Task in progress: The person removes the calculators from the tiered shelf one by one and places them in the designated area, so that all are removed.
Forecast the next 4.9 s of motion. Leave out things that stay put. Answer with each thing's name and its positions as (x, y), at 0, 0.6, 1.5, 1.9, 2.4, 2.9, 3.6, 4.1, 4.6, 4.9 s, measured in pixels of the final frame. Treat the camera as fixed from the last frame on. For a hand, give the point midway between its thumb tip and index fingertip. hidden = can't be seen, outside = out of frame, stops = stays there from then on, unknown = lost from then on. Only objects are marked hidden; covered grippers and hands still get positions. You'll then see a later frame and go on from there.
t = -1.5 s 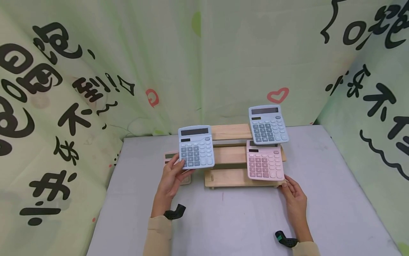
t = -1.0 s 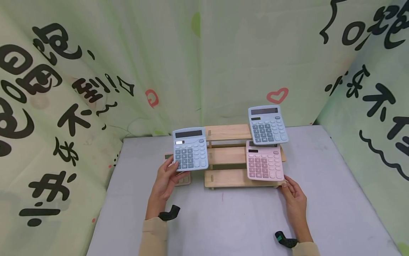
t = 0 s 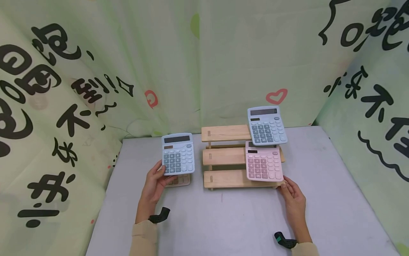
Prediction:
blue calculator: (178, 154) (173, 154) (160, 160) (153, 163) (147, 167) (145, 168) stops
left hand: (173, 161) (168, 161) (156, 167) (149, 169) (143, 173) stops

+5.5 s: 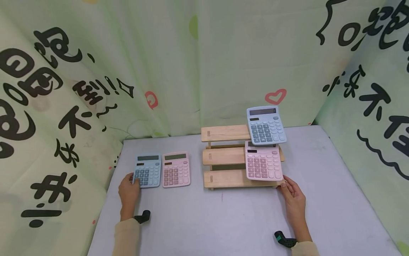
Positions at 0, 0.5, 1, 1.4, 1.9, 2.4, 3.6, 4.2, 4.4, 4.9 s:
left hand: (141, 175) (142, 176) (142, 176) (142, 176) (143, 178) (151, 175) (176, 169) (187, 172) (190, 173) (199, 173)

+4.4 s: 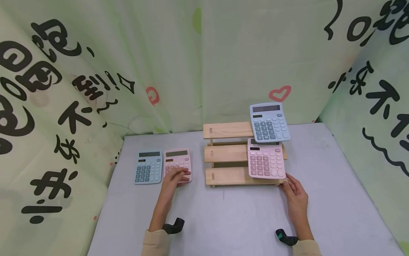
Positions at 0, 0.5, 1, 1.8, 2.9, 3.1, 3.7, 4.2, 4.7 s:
left hand: (192, 170) (200, 170) (212, 170) (227, 165) (251, 161) (251, 162) (259, 161) stops

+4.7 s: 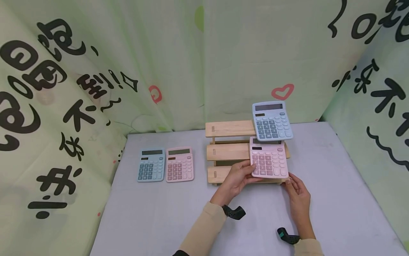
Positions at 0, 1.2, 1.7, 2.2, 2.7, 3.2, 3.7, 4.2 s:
pink calculator: (268, 158) (268, 165) (264, 168) (258, 170) (248, 171) (234, 173) (224, 175) (216, 183)
left hand: (261, 161) (259, 168) (256, 171) (249, 172) (240, 174) (226, 175) (216, 178) (209, 183)

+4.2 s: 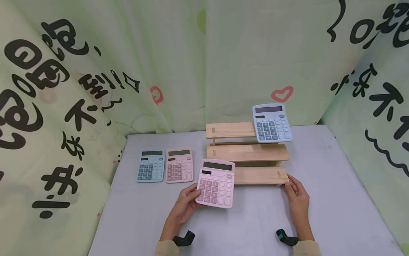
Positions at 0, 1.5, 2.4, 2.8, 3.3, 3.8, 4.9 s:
pink calculator: (215, 183) (191, 191) (180, 196) (173, 198) (166, 200) (157, 201) (148, 203)
left hand: (208, 184) (186, 194) (176, 197) (169, 200) (161, 202) (152, 203) (143, 204)

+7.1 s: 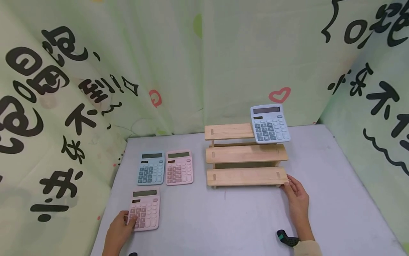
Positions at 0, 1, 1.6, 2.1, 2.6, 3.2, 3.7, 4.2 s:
left hand: (139, 214) (137, 214) (136, 210) (143, 196) (168, 182) (197, 169) (217, 159) (236, 153)

